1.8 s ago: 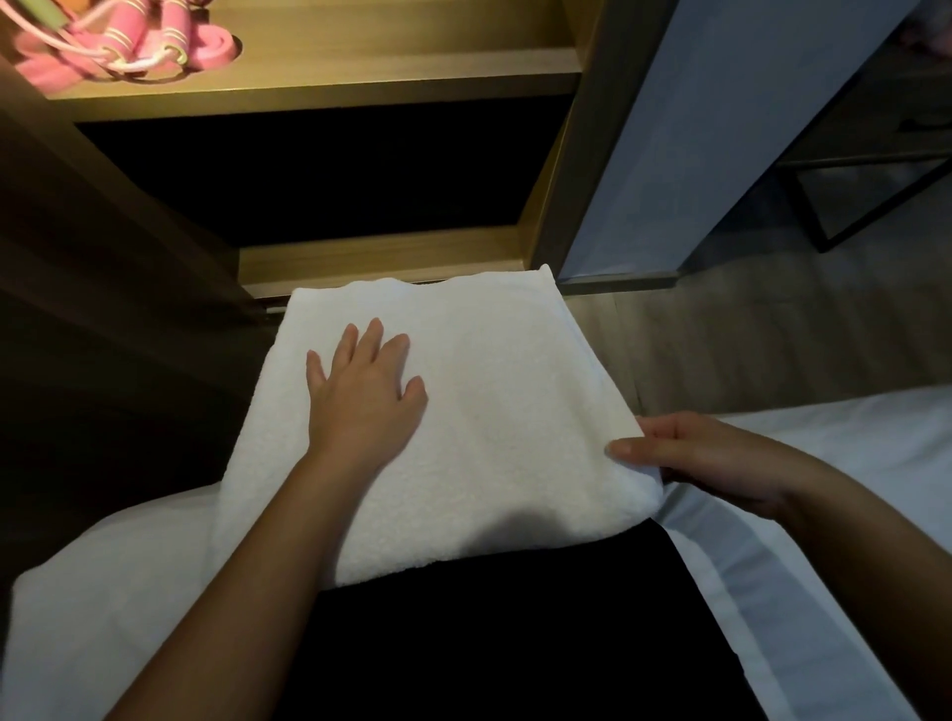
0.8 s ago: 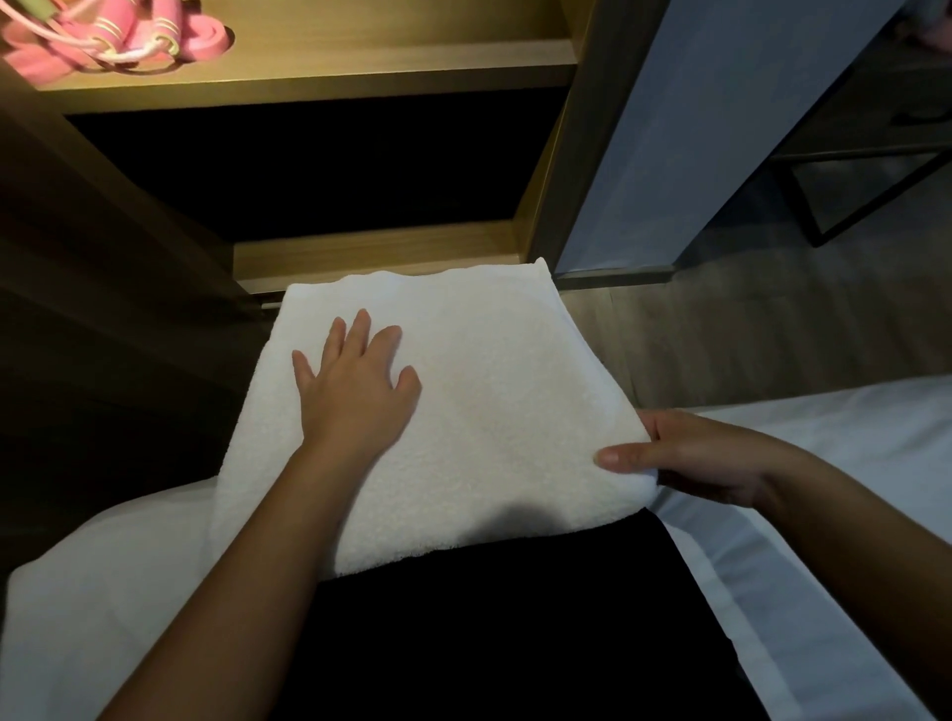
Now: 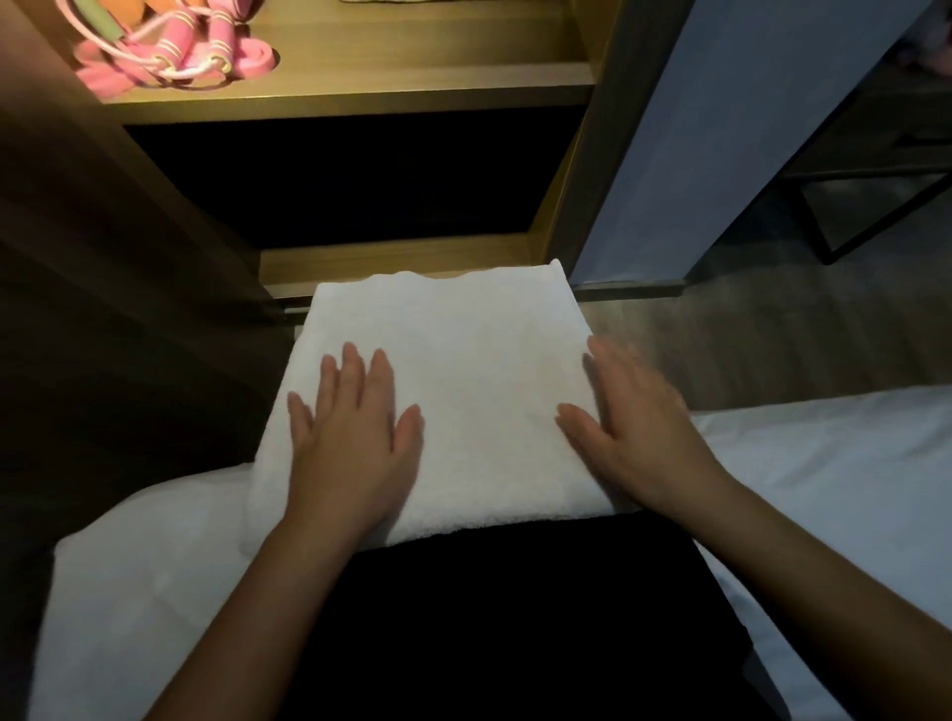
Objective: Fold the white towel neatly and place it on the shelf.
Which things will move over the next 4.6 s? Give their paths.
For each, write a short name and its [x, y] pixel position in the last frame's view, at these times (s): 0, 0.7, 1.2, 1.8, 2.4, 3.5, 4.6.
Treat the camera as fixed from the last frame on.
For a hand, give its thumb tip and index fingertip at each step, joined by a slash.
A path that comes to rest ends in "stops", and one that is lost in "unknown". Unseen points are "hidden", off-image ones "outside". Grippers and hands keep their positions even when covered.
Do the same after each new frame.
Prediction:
white towel: [454, 398] [449, 409] [461, 407] [467, 430] [466, 425] [461, 414] [459, 424]
left hand: [409, 395]/[378, 344] [336, 345]/[312, 368] [317, 305]/[304, 330] [325, 287]/[315, 318] [322, 324]/[312, 351] [309, 346]/[300, 379] [316, 464]/[311, 419]
right hand: [556, 401]/[578, 343] [527, 316]/[567, 314] [545, 277]/[569, 291] [539, 264]/[560, 285] [554, 293]/[571, 316] [576, 311]/[587, 339] [601, 415]/[611, 367]

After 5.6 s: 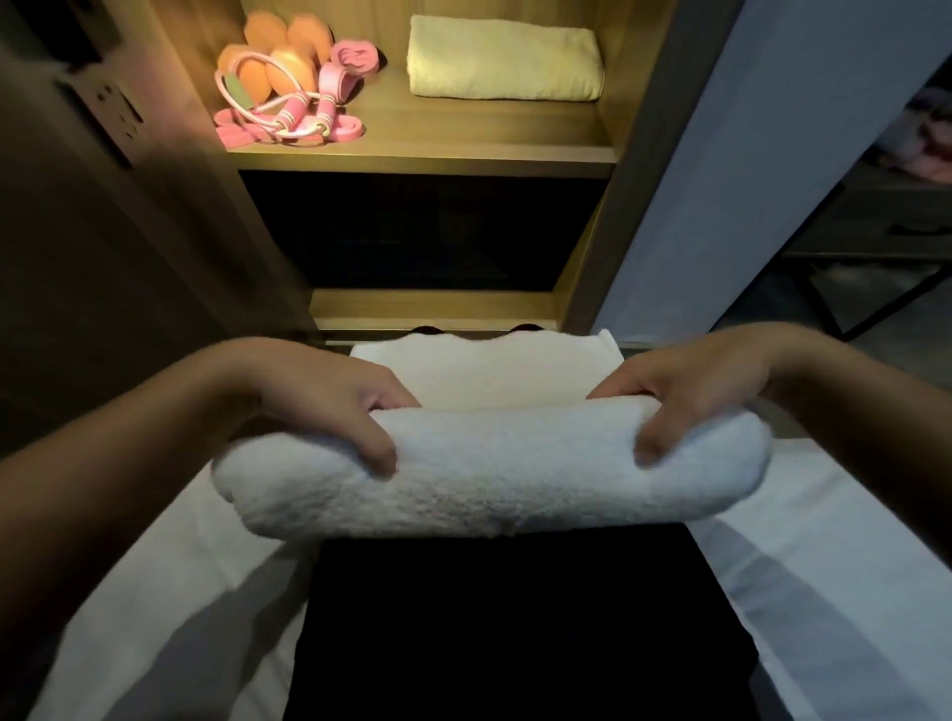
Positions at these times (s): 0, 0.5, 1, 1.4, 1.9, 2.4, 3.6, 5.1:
white towel: [494, 446] [490, 399] [484, 392] [488, 393] [491, 384] [485, 364] [489, 394] [486, 407]
left hand: [397, 468]/[413, 469] [417, 332]/[417, 330] [431, 311]/[430, 299] [474, 360]/[462, 324] [333, 351]/[337, 348] [366, 327]/[378, 289] [349, 351]/[325, 310] [365, 351]/[368, 403]
right hand: [630, 461]/[586, 450] [562, 338]/[556, 334] [488, 347]/[481, 324] [499, 368]/[507, 327] [427, 334]/[429, 314] [447, 322]/[446, 297] [394, 331]/[427, 356] [609, 361]/[601, 398]

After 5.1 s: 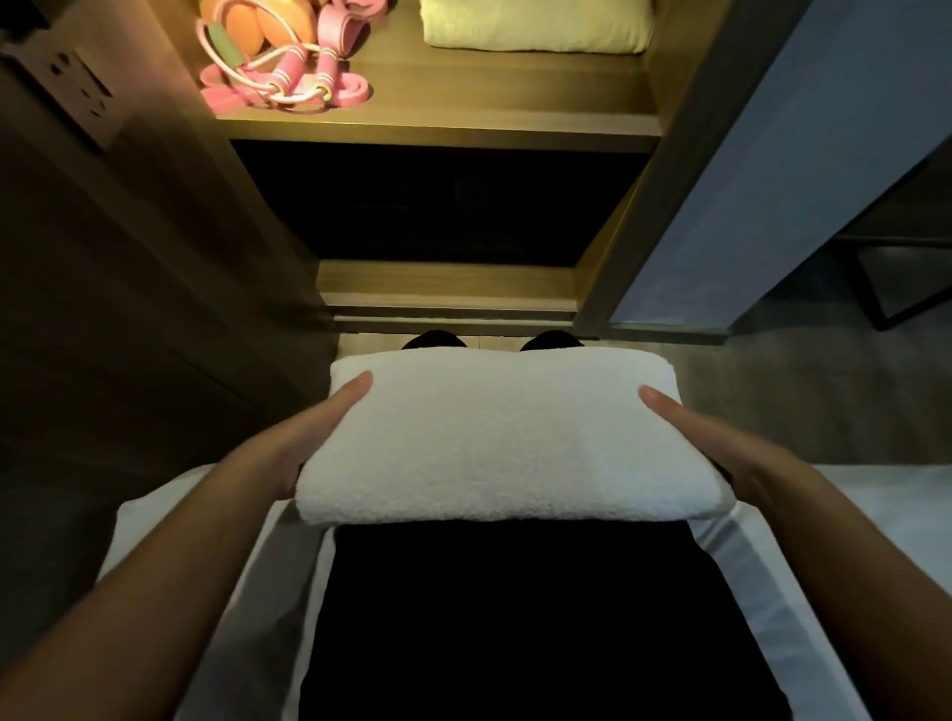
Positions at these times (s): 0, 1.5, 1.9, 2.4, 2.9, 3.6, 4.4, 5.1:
white towel: [506, 436] [512, 355] [510, 351] [500, 352] [499, 354] [511, 353] [501, 351] [508, 335]
left hand: [373, 375]/[378, 424] [483, 405]/[493, 356] [461, 409]/[465, 340] [421, 398]/[426, 343] [380, 413]/[399, 344] [463, 399]/[480, 348] [452, 409]/[471, 352] [486, 361]/[482, 324]
right hand: [645, 390]/[632, 424] [535, 407]/[516, 346] [532, 380]/[522, 347] [533, 382]/[519, 348] [536, 390]/[521, 351] [574, 402]/[565, 351] [608, 393]/[601, 346] [529, 358]/[524, 326]

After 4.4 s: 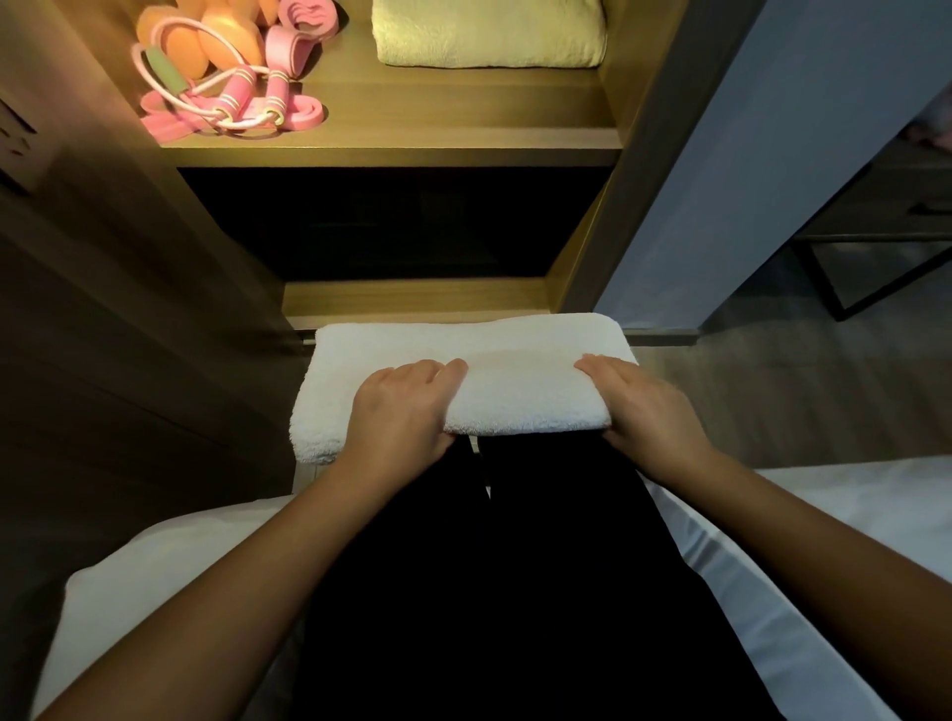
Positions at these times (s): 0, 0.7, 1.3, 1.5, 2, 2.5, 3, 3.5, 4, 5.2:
white towel: [476, 379] [482, 362] [479, 374] [482, 377] [485, 366] [484, 375] [481, 205] outside [496, 63] [494, 57]
left hand: [428, 443]/[445, 382] [461, 391]/[454, 352] [419, 453]/[427, 370] [400, 454]/[404, 380] [397, 406]/[425, 361] [394, 448]/[403, 367] [391, 235]/[397, 174] [393, 2]/outside [411, 132]/[429, 75] [477, 58]/[461, 56]
right hand: [588, 415]/[577, 367] [504, 385]/[498, 352] [532, 437]/[515, 367] [561, 429]/[554, 370] [569, 398]/[542, 356] [573, 428]/[570, 356] [576, 230]/[559, 191] [583, 33]/outside [595, 129]/[573, 87] [513, 57]/[512, 53]

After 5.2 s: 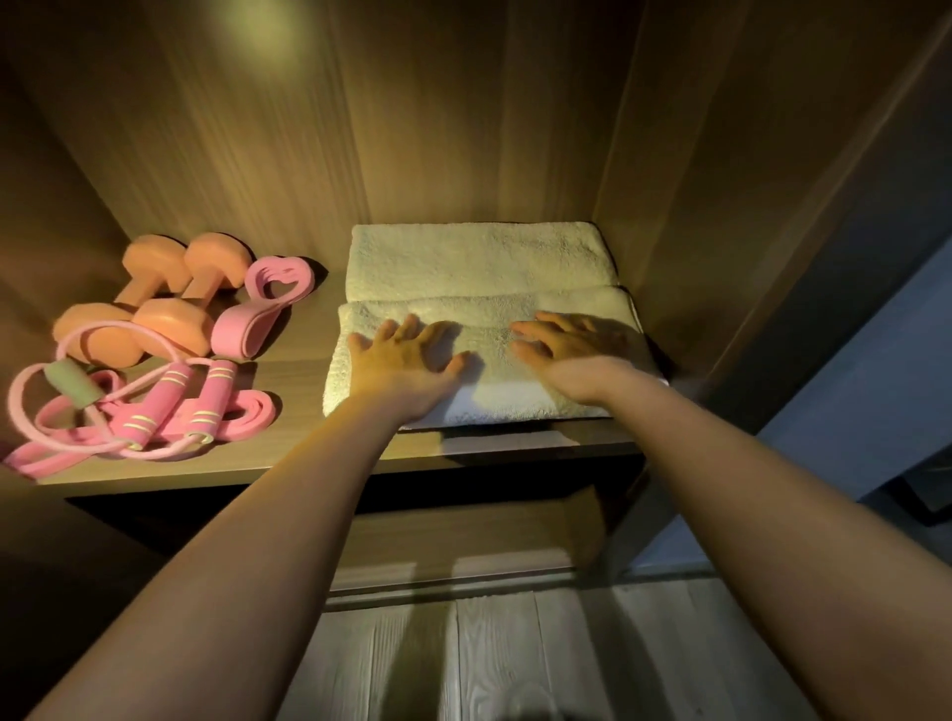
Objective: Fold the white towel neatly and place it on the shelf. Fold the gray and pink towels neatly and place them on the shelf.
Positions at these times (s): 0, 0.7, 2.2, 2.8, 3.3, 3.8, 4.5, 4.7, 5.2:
left hand: [469, 350]/[450, 331] [440, 350]/[430, 307] outside outside outside outside outside outside outside
right hand: [515, 338]/[512, 322] [537, 346]/[533, 305] outside outside outside outside outside outside outside

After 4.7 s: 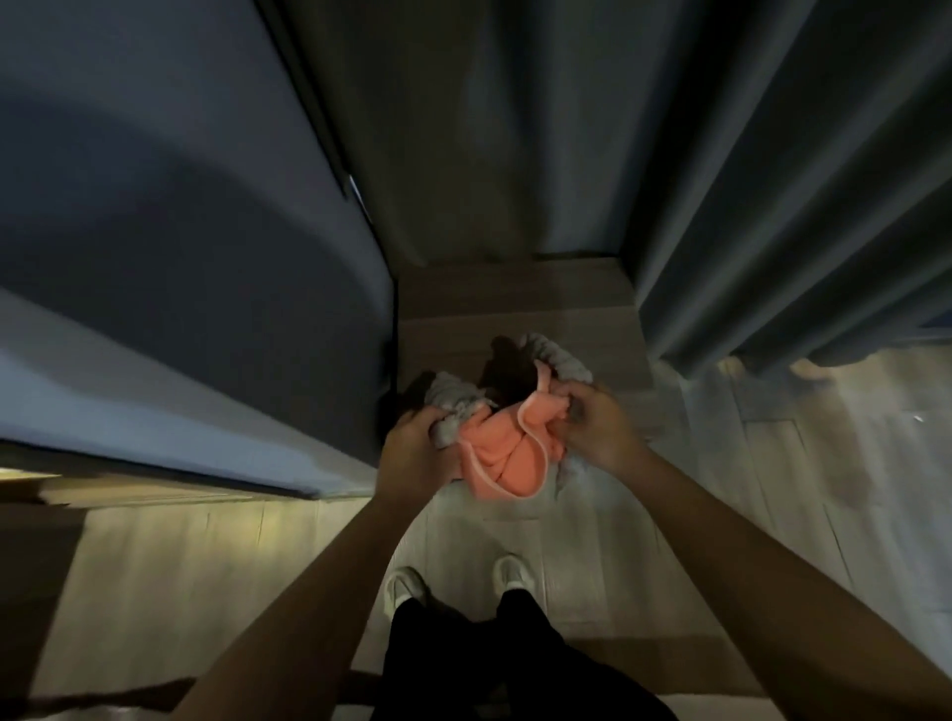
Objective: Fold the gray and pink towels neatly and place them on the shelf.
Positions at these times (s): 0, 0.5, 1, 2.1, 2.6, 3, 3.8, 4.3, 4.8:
pink towel: [509, 446] [440, 529] [233, 625] outside outside outside outside outside outside
gray towel: [454, 401] [361, 490] [93, 630] outside outside outside outside outside outside
gray textured towel: [558, 361] [442, 442] [189, 552] outside outside outside outside outside outside
left hand: [462, 445]/[450, 419] [382, 542]/[364, 518] [116, 680]/[88, 655] outside outside outside outside outside outside
right hand: [548, 419]/[550, 404] [464, 501]/[453, 486] [228, 601]/[225, 584] outside outside outside outside outside outside

